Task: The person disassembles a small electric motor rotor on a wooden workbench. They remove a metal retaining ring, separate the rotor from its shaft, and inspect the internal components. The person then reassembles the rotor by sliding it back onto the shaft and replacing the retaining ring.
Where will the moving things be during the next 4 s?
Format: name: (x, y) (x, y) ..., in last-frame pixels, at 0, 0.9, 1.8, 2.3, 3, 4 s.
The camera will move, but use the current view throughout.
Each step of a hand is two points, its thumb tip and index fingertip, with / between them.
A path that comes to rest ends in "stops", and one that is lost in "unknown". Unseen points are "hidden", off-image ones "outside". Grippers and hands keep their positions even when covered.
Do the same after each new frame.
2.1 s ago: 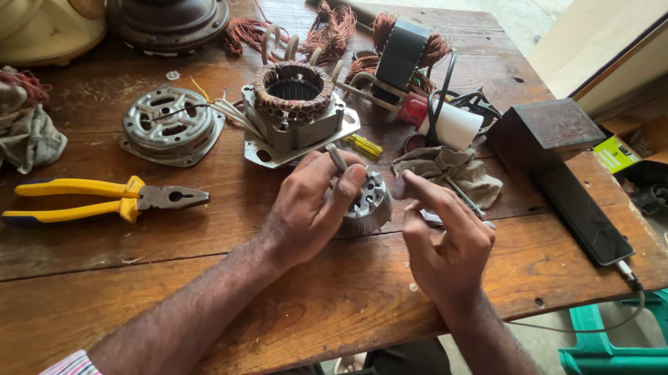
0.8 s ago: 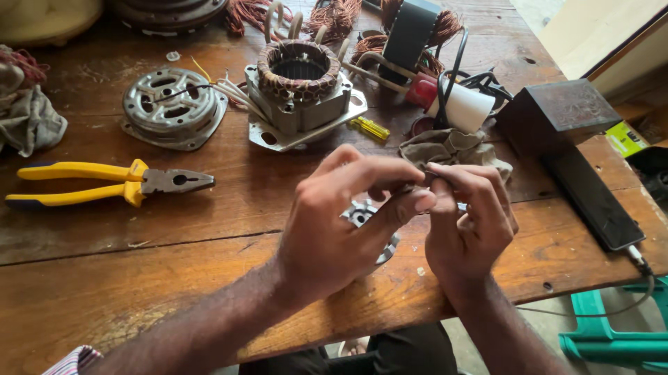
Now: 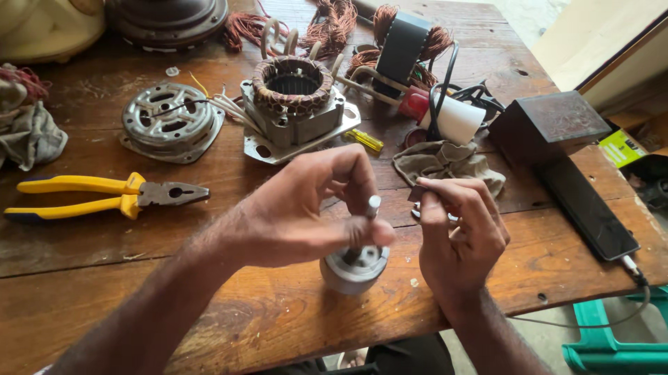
silver motor rotor with shaft: (355, 260) (343, 223) (334, 195) (343, 195) (343, 190) (355, 217)
left hand: (387, 242)/(369, 208) (392, 219)/(389, 213) (356, 158)/(329, 154) (350, 154)/(341, 148) (353, 158)/(356, 151) (378, 203)/(368, 187)

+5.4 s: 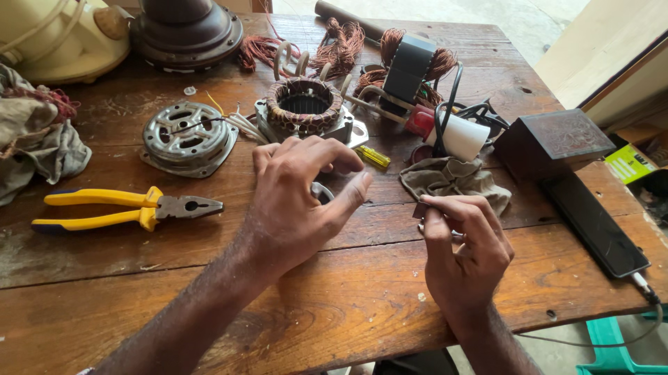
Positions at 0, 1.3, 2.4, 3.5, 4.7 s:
silver motor rotor with shaft: (322, 196) (316, 234) (376, 263) (344, 207) (378, 234)
left hand: (368, 185)/(358, 177) (355, 177)/(366, 179) (393, 245)/(428, 230) (404, 211)/(390, 151) (368, 217)/(409, 205)

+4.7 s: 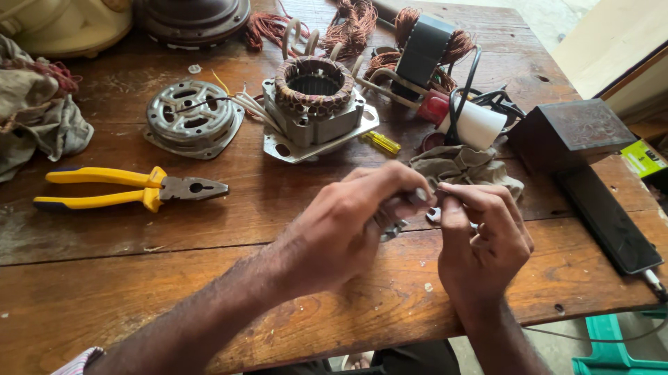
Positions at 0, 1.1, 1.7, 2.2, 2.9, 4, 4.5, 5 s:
silver motor rotor with shaft: (387, 222) (381, 230) (360, 187) (364, 192) (379, 209) (356, 198) (341, 180) (336, 174)
left hand: (377, 205)/(421, 194) (425, 225)/(402, 171) (408, 192)/(399, 166) (363, 185)/(398, 179) (385, 180)/(414, 148) (407, 192)/(403, 188) (388, 169)/(385, 160) (378, 159)/(377, 155)

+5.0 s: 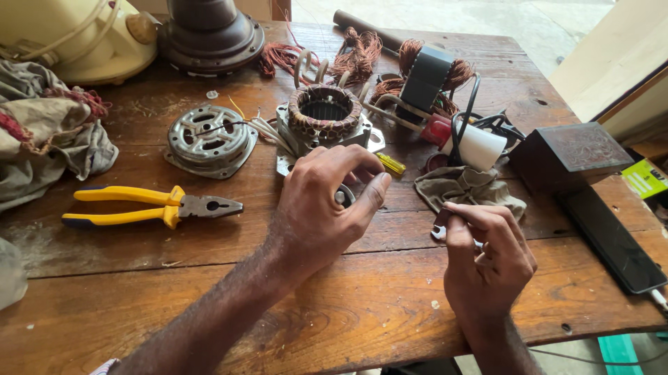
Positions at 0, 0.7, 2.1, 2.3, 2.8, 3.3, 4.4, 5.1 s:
silver motor rotor with shaft: (343, 196) (330, 185) (369, 252) (369, 253) (369, 261) (358, 261) (354, 261) (365, 257)
small dark piece of sandpaper: (441, 219) (441, 218) (386, 237) (385, 239) (382, 244) hidden hidden (390, 249)
left hand: (384, 182)/(383, 178) (365, 160)/(357, 176) (328, 165)/(363, 189) (329, 167)/(368, 200) (324, 170)/(357, 201) (318, 170)/(352, 205) (311, 171)/(346, 206) (331, 171)/(359, 193)
right hand: (459, 216)/(453, 206) (458, 217)/(454, 207) (398, 252)/(394, 233) (385, 270)/(388, 238) (392, 260)/(384, 232) (387, 284)/(381, 258) (384, 281)/(375, 258) (405, 250)/(395, 231)

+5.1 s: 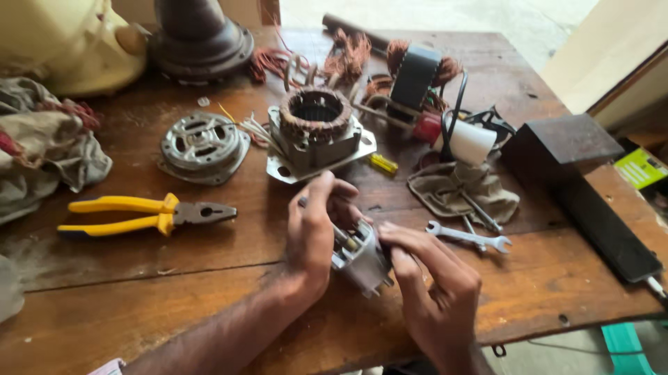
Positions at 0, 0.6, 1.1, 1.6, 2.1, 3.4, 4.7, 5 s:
silver motor rotor with shaft: (360, 257) (370, 258) (387, 264) (395, 262) (393, 259) (408, 251) (398, 250) (397, 249)
small dark piece of sandpaper: (384, 248) (393, 248) (407, 255) (413, 239) (415, 243) (426, 234) hidden hidden
left hand: (323, 173)/(352, 194) (345, 185)/(343, 171) (378, 192)/(382, 180) (401, 213)/(360, 162) (392, 209)/(371, 177) (433, 273)/(403, 221) (423, 284)/(396, 220) (409, 275)/(397, 224)
right hand: (399, 248)/(388, 230) (404, 254)/(400, 233) (417, 259)/(413, 238) (422, 246)/(419, 227) (421, 246)/(424, 228) (451, 236)/(433, 227) (403, 256)/(408, 219) (398, 258)/(408, 221)

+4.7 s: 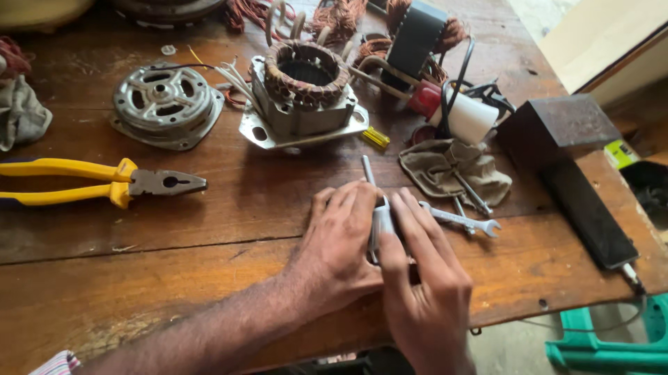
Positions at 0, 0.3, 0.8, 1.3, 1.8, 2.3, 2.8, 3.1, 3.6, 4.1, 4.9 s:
silver motor rotor with shaft: (382, 226) (382, 225) (371, 235) (390, 247) (383, 244) (390, 244) (382, 245) (381, 241) (378, 241) (371, 233) (384, 234)
left hand: (406, 262)/(383, 194) (392, 252)/(383, 199) (391, 256)/(388, 203) (399, 281)/(394, 217) (397, 273)/(393, 215) (397, 279)/(392, 219) (395, 267)/(395, 215) (395, 264)/(392, 208) (383, 278)/(385, 217) (375, 252)/(383, 202) (395, 273)/(386, 210)
right hand: (390, 234)/(398, 194) (384, 237)/(397, 197) (370, 258)/(393, 214) (394, 285)/(413, 244) (388, 261)/(407, 221) (391, 280)/(413, 237) (385, 271)/(401, 235) (385, 264)/(402, 229) (373, 295)/(405, 246) (376, 248)/(398, 204) (395, 273)/(411, 233)

